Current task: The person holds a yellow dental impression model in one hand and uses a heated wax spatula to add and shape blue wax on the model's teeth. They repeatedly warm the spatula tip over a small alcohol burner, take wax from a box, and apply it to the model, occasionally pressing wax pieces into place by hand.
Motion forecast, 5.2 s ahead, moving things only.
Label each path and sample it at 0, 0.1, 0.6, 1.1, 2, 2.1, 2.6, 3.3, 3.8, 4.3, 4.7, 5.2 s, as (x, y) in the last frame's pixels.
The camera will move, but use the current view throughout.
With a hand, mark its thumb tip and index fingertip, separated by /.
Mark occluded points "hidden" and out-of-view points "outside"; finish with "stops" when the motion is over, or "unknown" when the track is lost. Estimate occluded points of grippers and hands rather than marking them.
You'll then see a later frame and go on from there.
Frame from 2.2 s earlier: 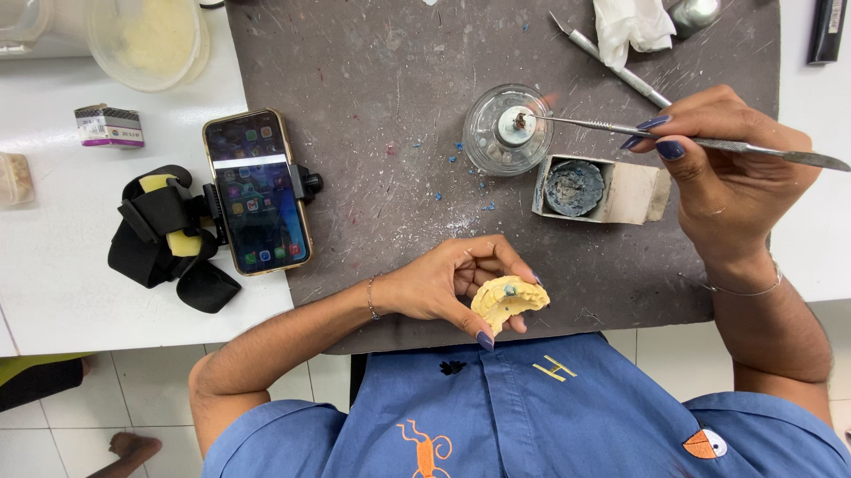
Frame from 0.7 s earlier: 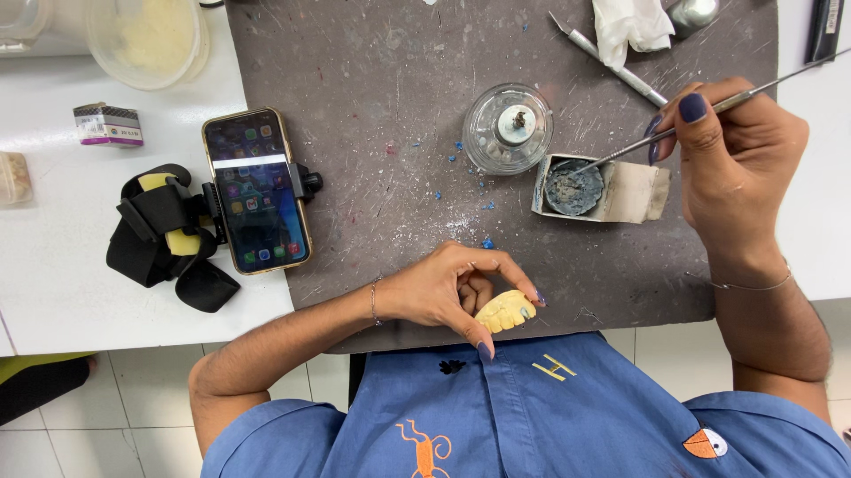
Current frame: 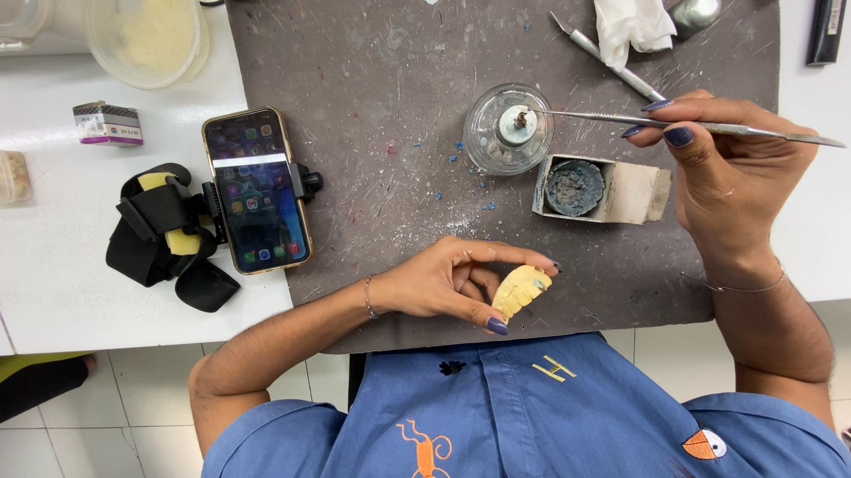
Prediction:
yellow dental model: (520, 289) (507, 304) (504, 296) (503, 288) stops
metal wax spatula: (694, 126) (693, 126) (701, 161) (688, 250) stops
left hand: (495, 330)/(545, 264) (480, 339)/(540, 277) (460, 315)/(529, 274) (458, 281)/(530, 276) (451, 278)/(528, 279) (451, 278)/(530, 279) (451, 277)/(528, 280) (452, 276)/(527, 281) (453, 275)/(527, 281) (450, 280)/(525, 282) stops
right hand: (669, 129)/(660, 121) (671, 127)/(662, 120) (691, 169)/(680, 157) (675, 264)/(660, 242) (657, 254)/(649, 246) (656, 254)/(649, 247) (653, 256)/(649, 246) (657, 257)/(652, 247) (665, 251)/(658, 241) stops

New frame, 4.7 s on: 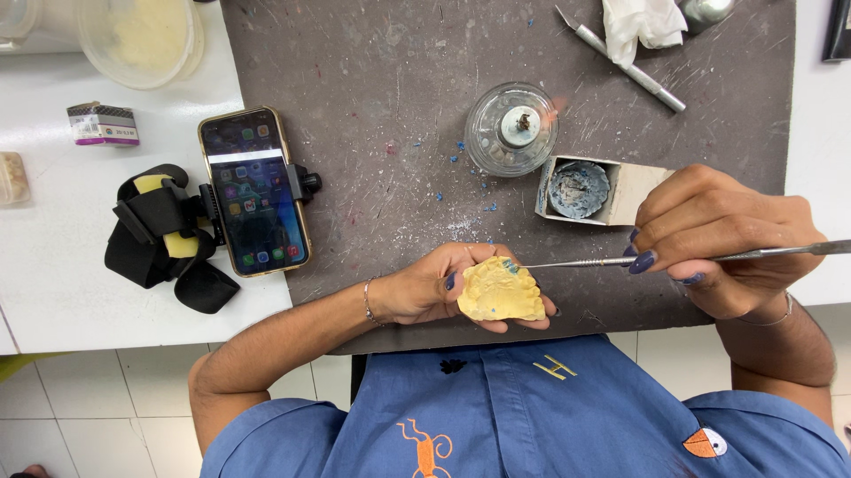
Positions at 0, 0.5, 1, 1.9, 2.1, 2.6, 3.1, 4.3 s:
yellow dental model: (500, 291) (499, 291) (499, 290) (500, 291) (500, 292) (499, 307) (502, 315) (501, 292)
metal wax spatula: (689, 258) (689, 256) (688, 255) (697, 228) (704, 168) (689, 158) (688, 154) (708, 176)
left hand: (449, 284)/(526, 283) (450, 284)/(526, 281) (452, 281)/(527, 281) (450, 284)/(527, 283) (451, 285)/(526, 282) (450, 310)/(528, 293) (457, 333)/(527, 295) (474, 333)/(533, 277)
right hand: (665, 259)/(658, 248) (668, 259)/(661, 247) (668, 260)/(661, 248) (702, 229)/(688, 216) (691, 174)/(697, 159) (655, 153)/(670, 142) (664, 157)/(678, 145) (726, 167)/(694, 177)

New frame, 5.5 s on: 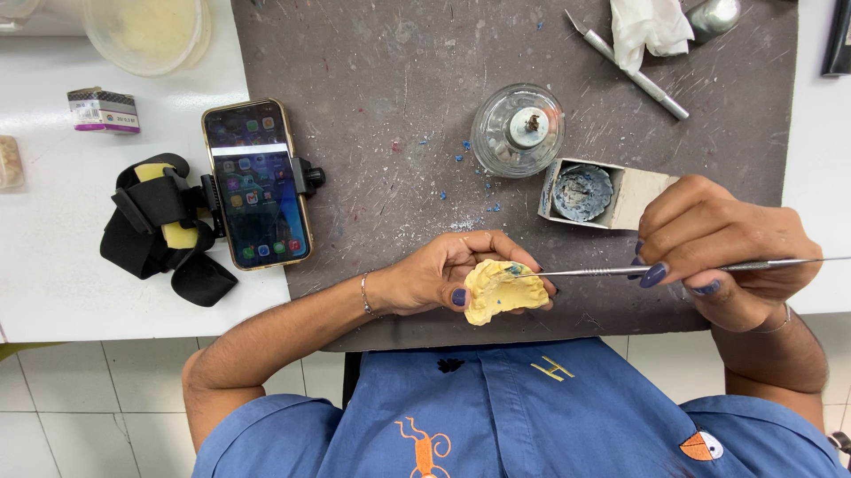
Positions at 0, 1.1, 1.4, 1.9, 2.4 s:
right hand: (694, 273)/(669, 264) (675, 265)/(658, 257) (678, 261)/(659, 256) (679, 261)/(661, 255) (685, 264)/(667, 258)

